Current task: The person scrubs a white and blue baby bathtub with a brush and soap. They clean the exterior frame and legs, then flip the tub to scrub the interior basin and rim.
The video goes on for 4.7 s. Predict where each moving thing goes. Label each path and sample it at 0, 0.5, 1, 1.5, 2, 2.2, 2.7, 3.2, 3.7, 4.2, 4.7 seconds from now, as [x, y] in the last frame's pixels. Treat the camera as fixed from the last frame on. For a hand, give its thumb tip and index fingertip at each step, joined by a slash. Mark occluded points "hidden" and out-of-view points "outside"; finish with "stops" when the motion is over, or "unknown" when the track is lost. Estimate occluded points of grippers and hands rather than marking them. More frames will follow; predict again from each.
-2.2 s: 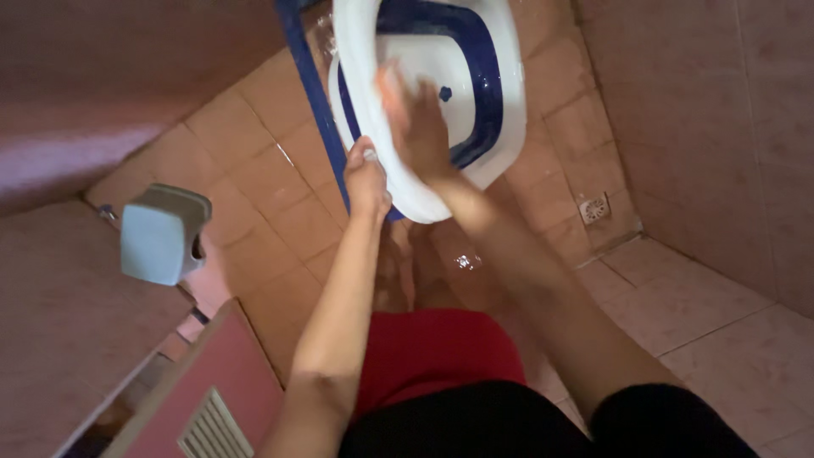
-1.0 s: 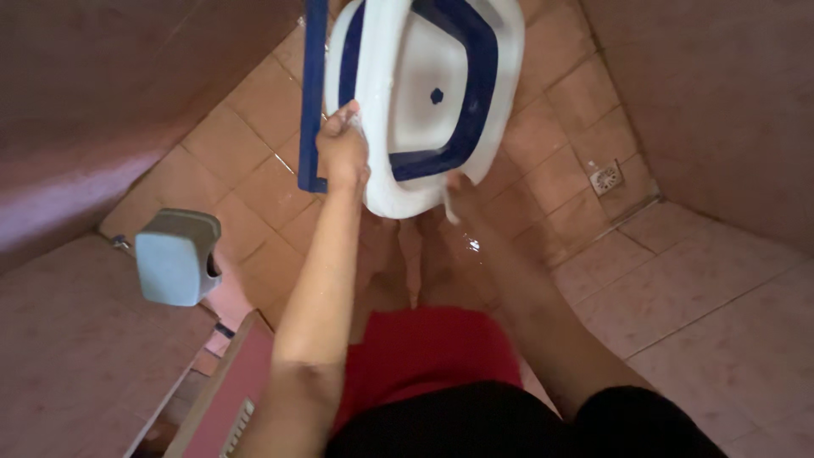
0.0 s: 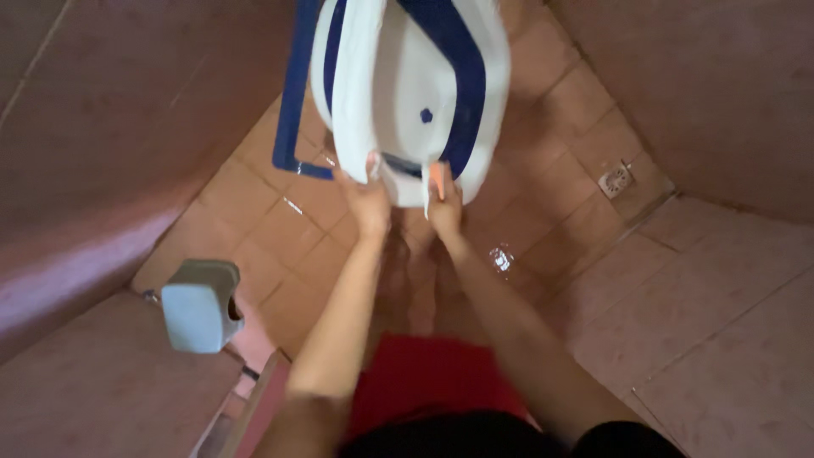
white and blue baby bathtub: [407, 83] [397, 90] [398, 108] [365, 110] [349, 117] [347, 124] [342, 107] [351, 108] [373, 112] [387, 117] [382, 114]
orange and white scrub brush: [434, 184] [421, 181] [412, 179] [391, 207] [382, 169] [326, 129] [403, 195] [385, 182] [371, 190] [454, 210] [502, 216]
left hand: [373, 155]/[359, 156] [354, 147]/[317, 139] [356, 157]/[297, 151] [291, 155]/[270, 135] [273, 137]/[256, 121] [284, 138]/[267, 121] [332, 156]/[301, 146] [341, 162]/[341, 157] [324, 163]/[331, 167] [355, 156]/[341, 164] [382, 172]/[384, 172]
right hand: [429, 179]/[441, 159] [411, 183]/[432, 161] [413, 180]/[425, 163] [389, 213]/[395, 193] [369, 163]/[374, 148] [332, 144]/[340, 116] [395, 198]/[409, 180] [380, 215]/[385, 165] [366, 204]/[367, 178] [437, 205]/[450, 191] [475, 214]/[495, 206]

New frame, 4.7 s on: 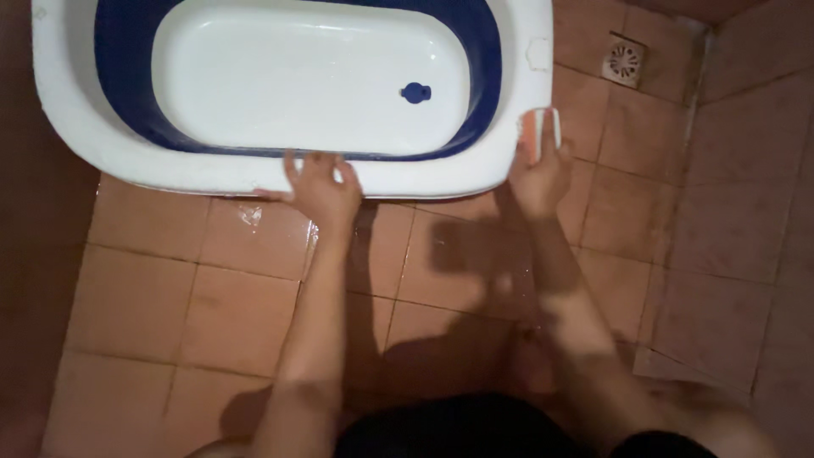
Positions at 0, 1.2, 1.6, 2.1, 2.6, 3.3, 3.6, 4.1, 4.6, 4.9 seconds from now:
white and blue baby bathtub: [305, 74] [317, 76] [310, 80] [310, 85] [305, 80] [305, 77] [314, 88] [310, 98] [315, 78] [314, 66]
orange and white scrub brush: [538, 134] [531, 83] [533, 81] [528, 93] [485, 91] [483, 117] [468, 139] [448, 169] [493, 53] outside
left hand: [342, 162]/[343, 164] [401, 168]/[392, 173] [394, 171]/[382, 177] [412, 179]/[395, 192] [454, 231]/[428, 188] [457, 228]/[422, 191] [462, 234]/[425, 188] [466, 236]/[425, 190] [471, 228]/[432, 190] [476, 226]/[434, 188]
right hand: [498, 154]/[521, 127] [514, 101]/[532, 72] [515, 92]/[531, 73] [522, 100]/[542, 78] [486, 92]/[489, 60] [479, 131]/[480, 104] [462, 174]/[465, 164] [452, 183]/[452, 174] [491, 74]/[484, 68] [463, 12]/[445, 5]

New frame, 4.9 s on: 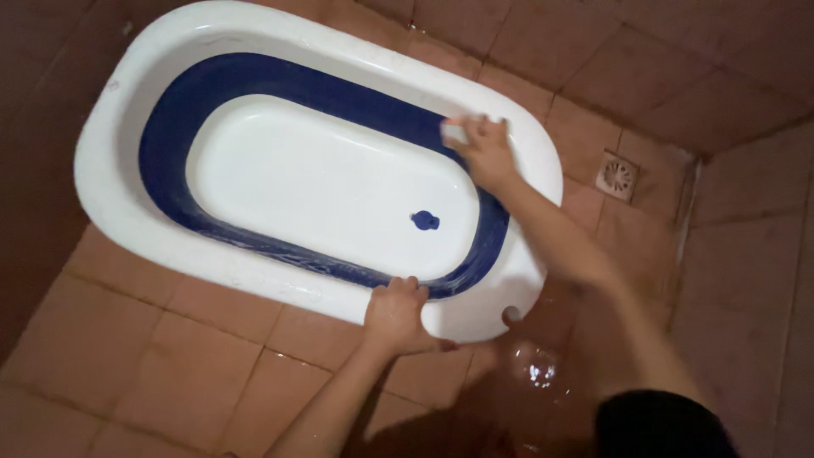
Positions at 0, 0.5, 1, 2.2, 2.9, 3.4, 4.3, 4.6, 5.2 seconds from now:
white and blue baby bathtub: [324, 176] [326, 170] [329, 176] [330, 178] [344, 198] [336, 197] [356, 194] [360, 191] [376, 202]
orange and white scrub brush: [457, 131] [503, 114] [456, 56] [526, 77] [406, 272] [413, 269] [319, 252] [404, 259] [287, 179]
left hand: [454, 351]/[418, 303] [459, 344]/[421, 295] [459, 346]/[426, 300] [457, 332]/[420, 293] [341, 323]/[305, 275] [353, 326]/[316, 275] [327, 313]/[291, 271] [318, 279]/[282, 241] [239, 243]/[187, 217]
right hand: [465, 149]/[451, 141] [497, 143]/[489, 114] [443, 51]/[450, 51] [509, 77]/[521, 67] [401, 275]/[411, 271] [409, 271]/[426, 263] [307, 254]/[335, 246] [399, 255]/[422, 250] [279, 190]/[305, 163]

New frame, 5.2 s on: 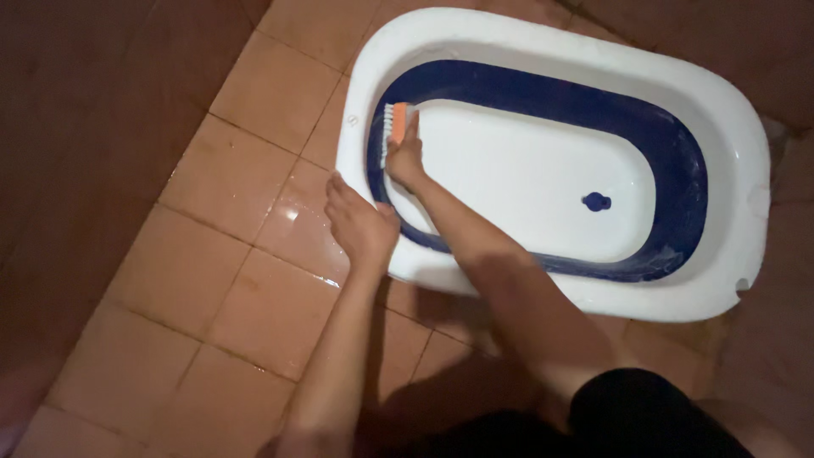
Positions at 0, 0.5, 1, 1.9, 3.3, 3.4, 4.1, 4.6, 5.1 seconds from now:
white and blue baby bathtub: [541, 172] [546, 174] [537, 155] [559, 180] [534, 196] [536, 195] [537, 204] [537, 187] [537, 174]
orange and white scrub brush: [397, 130] [382, 154] [379, 151] [382, 167] [477, 37] [413, 75] [550, 27] [406, 251] [406, 208]
left hand: [380, 204]/[332, 174] [368, 139]/[340, 138] [389, 232]/[357, 230] [343, 184]/[340, 183] [393, 185]/[357, 146] [393, 185]/[356, 149] [389, 187]/[356, 153] [376, 199]/[326, 166] [365, 201]/[311, 174]
right hand: [388, 142]/[416, 113] [387, 171]/[398, 122] [374, 166]/[391, 112] [387, 185]/[401, 153] [480, 61]/[471, 45] [426, 102]/[420, 80] [535, 38]/[555, 51] [422, 241]/[422, 209] [405, 222]/[414, 189]

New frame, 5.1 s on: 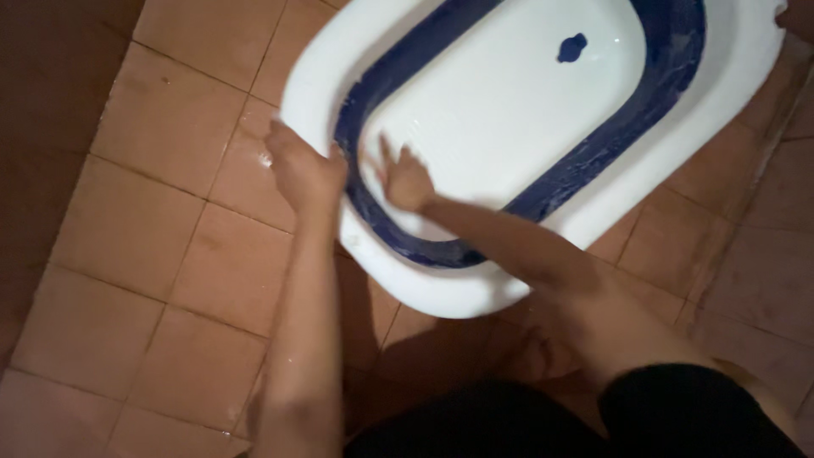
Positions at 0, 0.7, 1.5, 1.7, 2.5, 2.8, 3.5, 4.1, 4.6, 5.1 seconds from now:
white and blue baby bathtub: [515, 99] [492, 102] [488, 98] [487, 104] [510, 113] [486, 120] [458, 135] stops
orange and white scrub brush: [379, 155] [448, 129] [358, 114] [402, 72] [406, 219] [566, 159] [484, 130] [389, 169] [491, 75] [506, 38]
left hand: [331, 143]/[266, 113] [323, 132]/[258, 96] [331, 137]/[267, 103] [328, 142]/[266, 108] [323, 167]/[260, 140] [283, 121]/[223, 87] [376, 173]/[343, 131] [428, 220]/[374, 172] [427, 201]/[380, 150] [425, 203]/[381, 146]
right hand: [380, 171]/[387, 134] [453, 163]/[454, 115] [351, 114]/[390, 87] [374, 86]/[416, 69] [412, 234]/[407, 208] [546, 166]/[561, 167] [477, 167]/[477, 126] [406, 181]/[388, 159] [440, 106]/[457, 72] [475, 47]/[516, 25]

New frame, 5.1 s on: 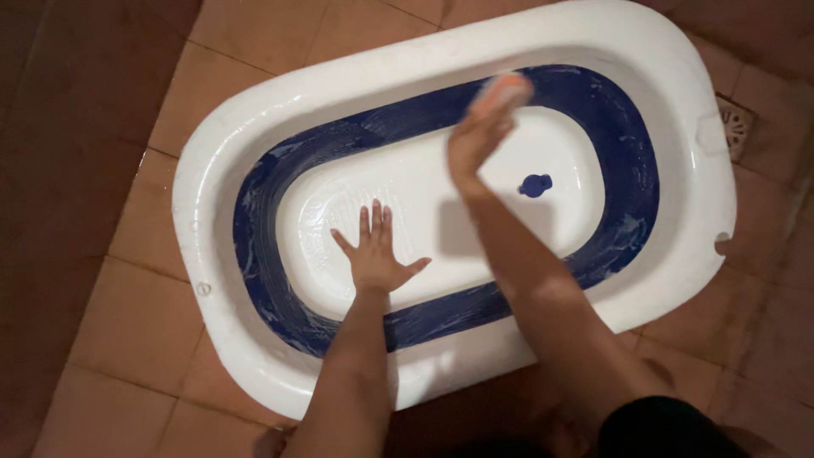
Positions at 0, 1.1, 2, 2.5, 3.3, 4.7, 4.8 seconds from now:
white and blue baby bathtub: [445, 206] [445, 206] [445, 206] [445, 206] [445, 206] [461, 254] [465, 255]
orange and white scrub brush: [501, 97] [420, 228] [553, 170] [571, 184] [602, 215] [421, 235] [510, 171]
left hand: [429, 263]/[382, 207] [436, 266]/[389, 207] [438, 256]/[392, 204] [435, 241]/[429, 205] [463, 245]/[421, 188] [268, 256]/[211, 242] [268, 252]/[220, 241]
right hand: [470, 108]/[512, 82] [447, 217]/[427, 185] [536, 195]/[553, 151] [560, 214]/[570, 164] [602, 238]/[585, 201] [443, 249]/[434, 239] [494, 203]/[482, 177]

